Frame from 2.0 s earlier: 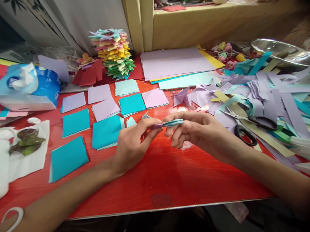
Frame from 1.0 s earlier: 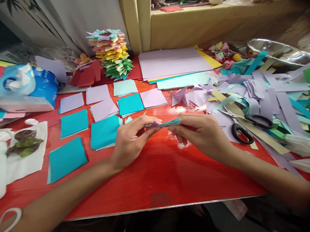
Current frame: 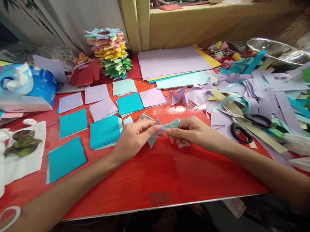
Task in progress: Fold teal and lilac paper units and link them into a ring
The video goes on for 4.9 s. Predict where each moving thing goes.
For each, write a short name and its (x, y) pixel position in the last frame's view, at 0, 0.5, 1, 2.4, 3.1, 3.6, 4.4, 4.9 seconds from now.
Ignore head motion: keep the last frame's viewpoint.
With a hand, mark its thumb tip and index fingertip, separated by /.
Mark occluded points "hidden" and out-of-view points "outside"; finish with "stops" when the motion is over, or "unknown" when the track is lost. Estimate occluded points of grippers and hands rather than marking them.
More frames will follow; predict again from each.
left hand: (161, 126)/(161, 135) (160, 123)/(160, 134) (162, 125)/(158, 137) (158, 122)/(159, 117) (160, 124)/(161, 124) (158, 122)/(158, 123) (159, 122)/(159, 127) (163, 128)/(161, 130)
right hand: (164, 132)/(174, 144) (163, 131)/(171, 142) (162, 130)/(170, 143) (166, 124)/(166, 129) (164, 126)/(163, 131) (162, 126)/(165, 134) (161, 127)/(162, 132) (162, 130)/(168, 137)

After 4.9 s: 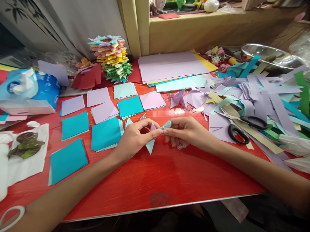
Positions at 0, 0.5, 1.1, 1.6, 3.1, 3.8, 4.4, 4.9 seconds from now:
chain of linked teal and lilac paper units: (154, 131) (153, 141) (151, 143) (150, 144) (148, 148) (152, 138) (159, 137) (159, 138)
folded lilac paper unit: (177, 99) (177, 99) (177, 99) (178, 99) (165, 137) (170, 118) (171, 115) (173, 116)
left hand: (163, 130)/(160, 132) (165, 133)/(158, 137) (162, 131)/(155, 136) (162, 130)/(156, 136) (162, 131)/(161, 131) (158, 126)/(157, 116) (162, 131)/(158, 126) (161, 131)/(158, 127)
right hand: (162, 132)/(167, 139) (164, 129)/(165, 135) (164, 130)/(164, 132) (183, 103)/(183, 101) (161, 136)/(157, 137) (175, 111)/(168, 115) (175, 116)/(174, 111) (172, 120)/(169, 121)

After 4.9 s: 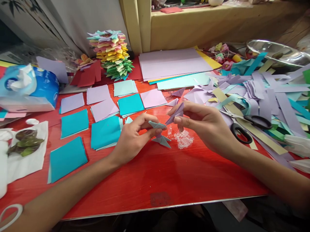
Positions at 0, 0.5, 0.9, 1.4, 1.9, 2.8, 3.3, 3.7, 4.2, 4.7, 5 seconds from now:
chain of linked teal and lilac paper units: (159, 137) (159, 137) (159, 137) (159, 138) (154, 139) (154, 142) (154, 142) (154, 142) (156, 135) (155, 131) (157, 128)
folded lilac paper unit: (175, 114) (176, 118) (176, 116) (176, 120) (172, 120) (162, 127) (162, 127) (164, 128) (166, 129) (157, 118) (153, 122)
folded pale teal paper unit: hidden hidden hidden hidden hidden (148, 119) (156, 124) (165, 125) (173, 111) (182, 110) (182, 115)
left hand: (162, 130)/(159, 125) (162, 132)/(161, 128) (162, 132)/(161, 127) (162, 133)/(162, 129) (161, 129)/(161, 118) (145, 122)/(151, 111) (154, 124)/(157, 120) (161, 127)/(159, 125) (162, 134)/(161, 131) (157, 125)/(154, 120) (157, 125)/(156, 122)
right hand: (173, 119)/(170, 120) (172, 124)/(170, 124) (172, 123)/(171, 125) (172, 125)/(170, 124) (170, 123)/(175, 132) (168, 119)/(166, 117) (167, 119)/(159, 127) (164, 126)/(166, 132) (175, 109)/(176, 116) (178, 116)/(178, 111) (179, 121)/(178, 117)

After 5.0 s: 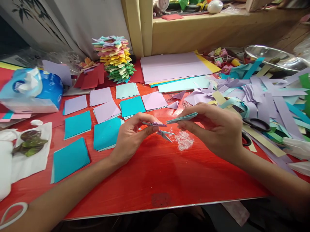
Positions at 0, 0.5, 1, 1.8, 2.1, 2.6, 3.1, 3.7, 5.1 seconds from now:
chain of linked teal and lilac paper units: (159, 130) (159, 130) (159, 130) (159, 133) (158, 133) (158, 132) (160, 132) (160, 134) (156, 139)
folded lilac paper unit: (155, 124) (155, 124) (155, 125) (157, 129) (157, 130) (156, 129) (157, 128) (157, 132) (156, 139)
folded pale teal paper unit: (183, 118) (183, 121) (182, 127) (182, 135) (178, 140) (176, 138) (178, 129) (178, 132) (178, 146)
left hand: (158, 127)/(157, 124) (159, 127)/(158, 124) (160, 126)/(156, 124) (161, 130)/(163, 128) (158, 130)/(162, 127) (158, 129)/(161, 126) (157, 131)/(162, 127) (156, 133)/(163, 127) (158, 139)/(166, 134)
right hand: (180, 123)/(179, 120) (180, 123)/(180, 123) (184, 127)/(179, 130) (184, 132)/(174, 140) (186, 142)/(175, 149) (185, 136)/(172, 143) (181, 128)/(172, 131) (182, 128)/(171, 134) (189, 138)/(169, 141)

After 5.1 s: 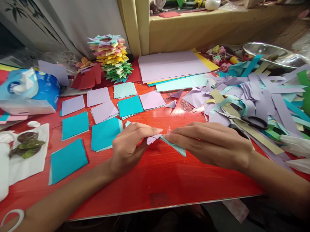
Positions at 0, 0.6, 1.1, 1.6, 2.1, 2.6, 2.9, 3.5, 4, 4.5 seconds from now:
chain of linked teal and lilac paper units: (153, 139) (156, 136) (156, 147) (154, 147) (151, 146) (157, 145) stops
folded lilac paper unit: (153, 139) (155, 131) (157, 127) (154, 127) hidden hidden hidden hidden hidden hidden
folded pale teal paper unit: (174, 146) (174, 127) (173, 126) (166, 126) (161, 124) (157, 122) stops
folded lilac paper unit: (171, 104) (171, 104) (171, 104) (171, 104) (175, 106) (172, 118) (174, 118) (176, 113) (176, 113) (175, 124)
left hand: (155, 139)/(163, 134) (158, 137)/(159, 130) (161, 133)/(165, 136) (161, 130)/(160, 136) (158, 126)/(156, 123) (159, 127)/(160, 125) stops
right hand: (185, 137)/(166, 141) (171, 131)/(173, 136) (169, 133)/(171, 142) (168, 132)/(172, 136) (174, 106)/(173, 107) (170, 119)/(164, 109) (171, 120)/(170, 123) (173, 120)/(177, 110) (172, 121)/(172, 107) (172, 128)/(168, 122)

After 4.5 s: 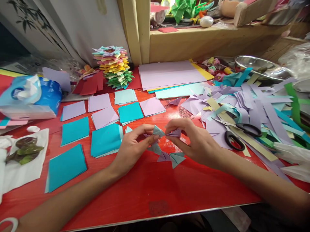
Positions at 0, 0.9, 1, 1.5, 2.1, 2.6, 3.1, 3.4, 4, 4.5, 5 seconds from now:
folded pale teal paper unit: (158, 131) (159, 132) (159, 132) (159, 132) (157, 132) (158, 133) (158, 133) (158, 134) (158, 135) (160, 137) (160, 138)
folded lilac paper unit: (174, 133) (171, 123) (173, 121) (171, 124) (178, 128) (179, 130) (177, 132) (178, 131) (177, 134) (179, 136) (179, 132)
left hand: (159, 136)/(159, 133) (160, 136)/(160, 133) (160, 136)/(161, 133) (160, 137)/(161, 133) (157, 137)/(158, 133) (158, 140)/(160, 136) (158, 139)/(160, 135) (157, 140)/(160, 135) (157, 140)/(161, 137) (157, 142)/(164, 135) (158, 143)/(165, 136)
right hand: (171, 135)/(167, 129) (171, 126)/(164, 119) (172, 124)/(164, 113) (168, 132)/(163, 127) (171, 133)/(170, 131) (173, 134)/(169, 133) (173, 134)/(167, 135) (173, 133)/(167, 135) (174, 134)/(167, 136) (177, 137)/(170, 140) (176, 135)/(172, 139)

